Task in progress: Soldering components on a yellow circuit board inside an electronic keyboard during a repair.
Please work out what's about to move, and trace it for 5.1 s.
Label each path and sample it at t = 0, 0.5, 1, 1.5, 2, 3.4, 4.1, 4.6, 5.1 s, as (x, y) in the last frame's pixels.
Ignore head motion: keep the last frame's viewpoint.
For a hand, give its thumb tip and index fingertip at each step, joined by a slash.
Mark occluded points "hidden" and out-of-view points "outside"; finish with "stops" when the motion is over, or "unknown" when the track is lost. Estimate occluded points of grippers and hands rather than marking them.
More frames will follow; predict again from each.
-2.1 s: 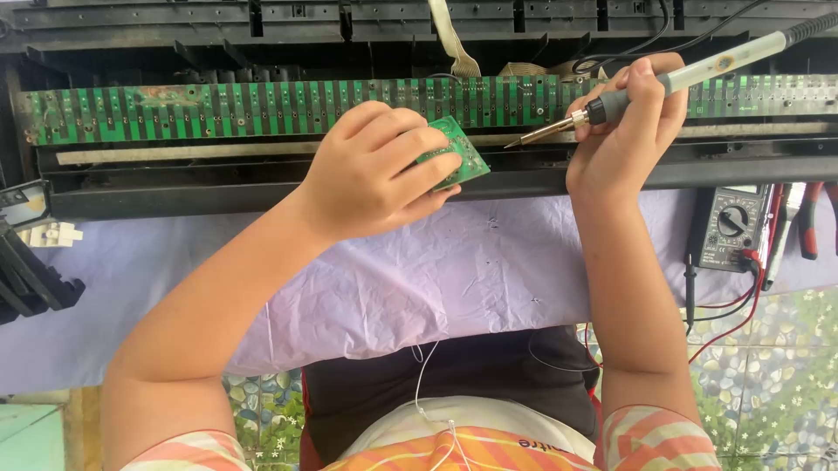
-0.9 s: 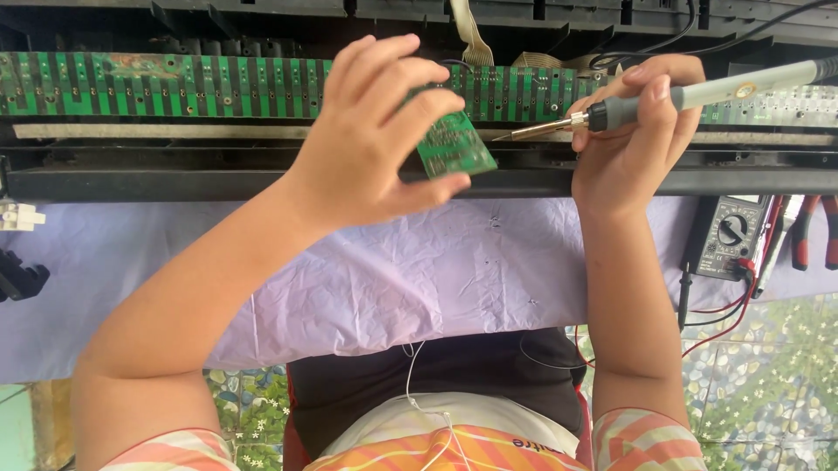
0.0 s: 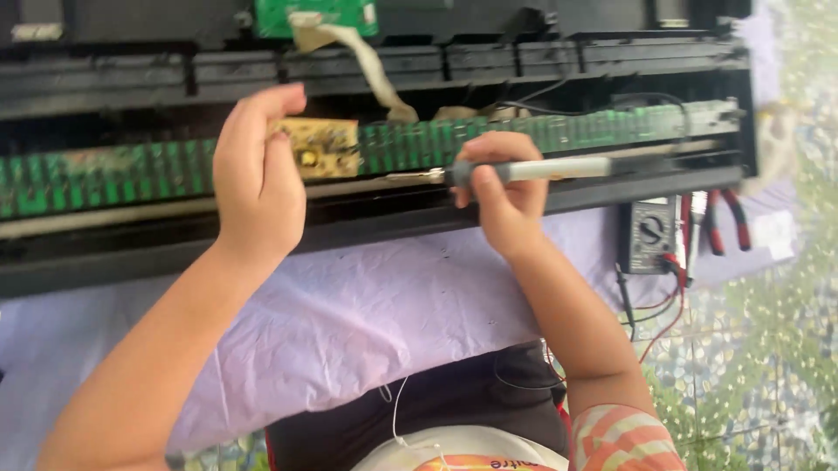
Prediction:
small yellow and green circuit board: (314, 148) (323, 153) (328, 157) (345, 168) (343, 166) (338, 167) (342, 165) stops
grey soldering iron: (511, 171) (527, 162) (536, 155) (501, 174) (501, 177) (476, 110) (477, 165) (475, 183) (474, 185)
left hand: (275, 138)/(302, 96) (316, 173)/(320, 149) (326, 179)/(317, 150) (343, 189)/(341, 158) (330, 179)/(335, 152) (331, 191)/(331, 150) (329, 188)/(328, 157) (331, 189)/(338, 154) (330, 187)/(336, 153)
right hand: (479, 167)/(476, 152) (485, 158)/(475, 148) (490, 151)/(481, 144) (455, 174)/(449, 162) (453, 175)/(451, 168) (409, 116)/(422, 129) (410, 151)/(418, 150) (407, 165)/(406, 165) (408, 168)/(406, 164)

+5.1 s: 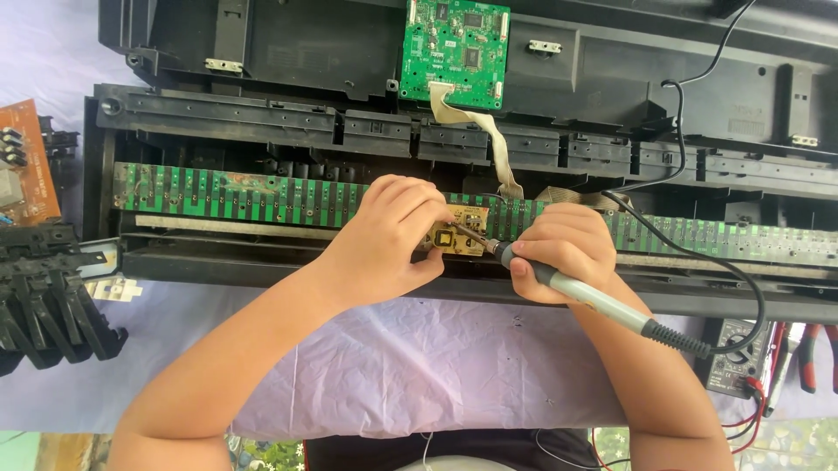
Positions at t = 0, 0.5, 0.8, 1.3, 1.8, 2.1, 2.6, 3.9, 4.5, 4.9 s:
grey soldering iron: (576, 289) (578, 288) (594, 280) (607, 250) (604, 197) (600, 198) (600, 206) (571, 302) stops
right hand: (515, 257)/(512, 250) (519, 255)/(516, 250) (531, 249)/(526, 247) (543, 223)/(532, 222) (543, 193)/(528, 197) (536, 198)/(530, 197) (530, 194)/(528, 200) (512, 282)/(514, 256) stops

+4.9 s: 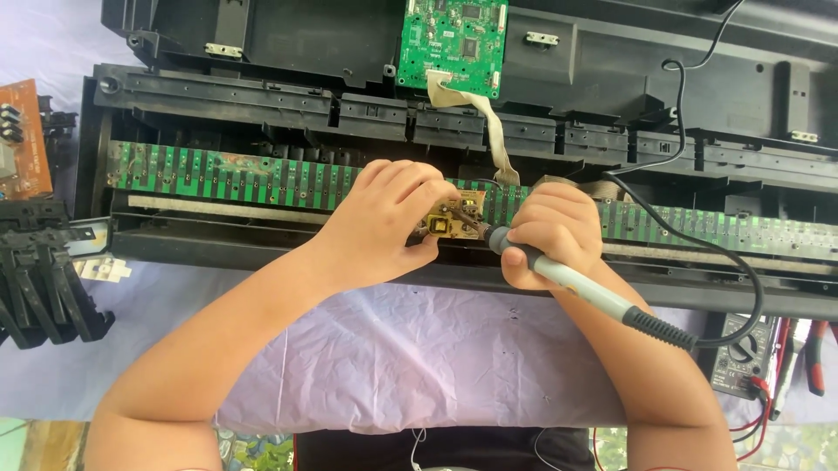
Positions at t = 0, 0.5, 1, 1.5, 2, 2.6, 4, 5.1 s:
grey soldering iron: (566, 276) (569, 255) (578, 235) (598, 232) (610, 226) (604, 231) (572, 256) (580, 270)
left hand: (427, 235)/(452, 196) (428, 235)/(453, 196) (434, 232)/(437, 210) (436, 229)/(436, 212) stops
right hand: (507, 254)/(507, 236) (513, 230)/(509, 224) (520, 206)/(517, 214) (542, 197)/(536, 213) (556, 195)/(550, 210) (548, 198)/(542, 210) (489, 214)/(495, 224) (506, 230)/(505, 226)

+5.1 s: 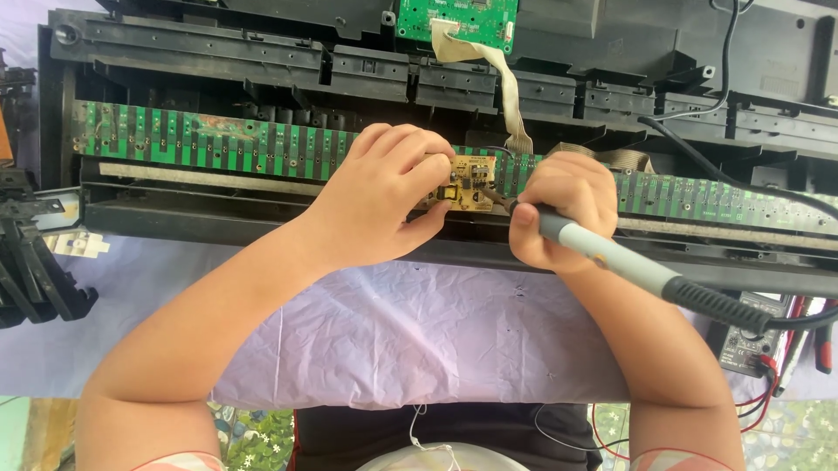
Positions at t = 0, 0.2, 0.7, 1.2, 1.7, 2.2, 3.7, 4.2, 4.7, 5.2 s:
grey soldering iron: (602, 249) (609, 238) (608, 238) (613, 244) (619, 250) (615, 246) stops

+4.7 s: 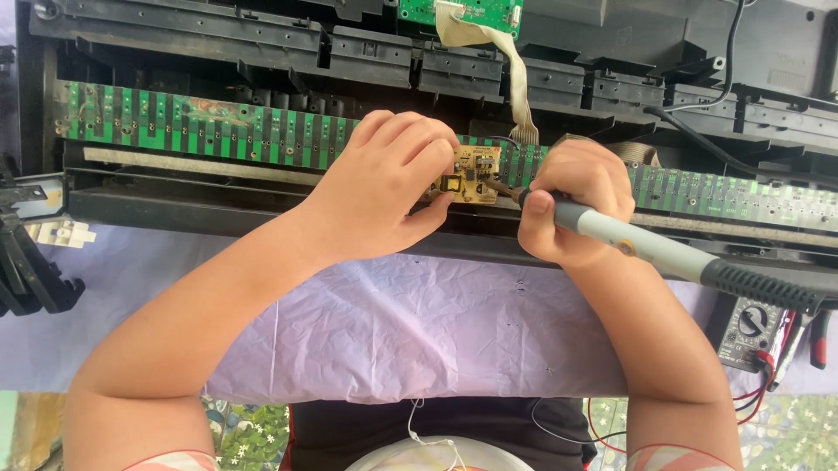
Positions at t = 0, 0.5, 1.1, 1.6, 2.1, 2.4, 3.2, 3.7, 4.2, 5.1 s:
grey soldering iron: (626, 237) (626, 236) (625, 244) (619, 233) (623, 228) (622, 228) (644, 189) (657, 149) (658, 132) (657, 143)
right hand: (537, 190)/(532, 189) (535, 187)/(534, 188) (537, 189)/(531, 193) (531, 183)/(529, 188) (535, 180)/(532, 184) (532, 181)/(530, 184) (553, 154)/(542, 160) (574, 131)/(560, 140) stops

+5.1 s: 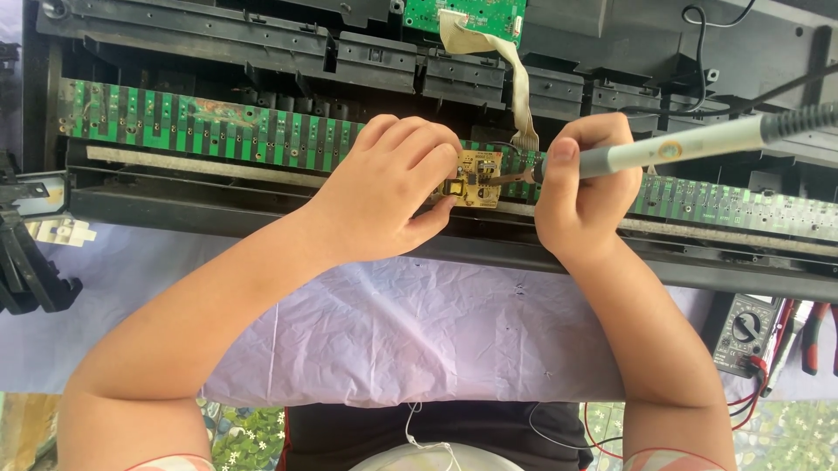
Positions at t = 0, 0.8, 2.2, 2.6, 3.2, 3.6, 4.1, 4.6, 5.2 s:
grey soldering iron: (657, 150) (663, 136) (658, 182) (646, 196) (652, 208) (642, 197) stops
right hand: (575, 135)/(560, 145) (577, 127)/(561, 141) (571, 153)/(559, 161) (559, 157)/(552, 169) (564, 162)/(557, 172) (554, 157)/(550, 164) stops

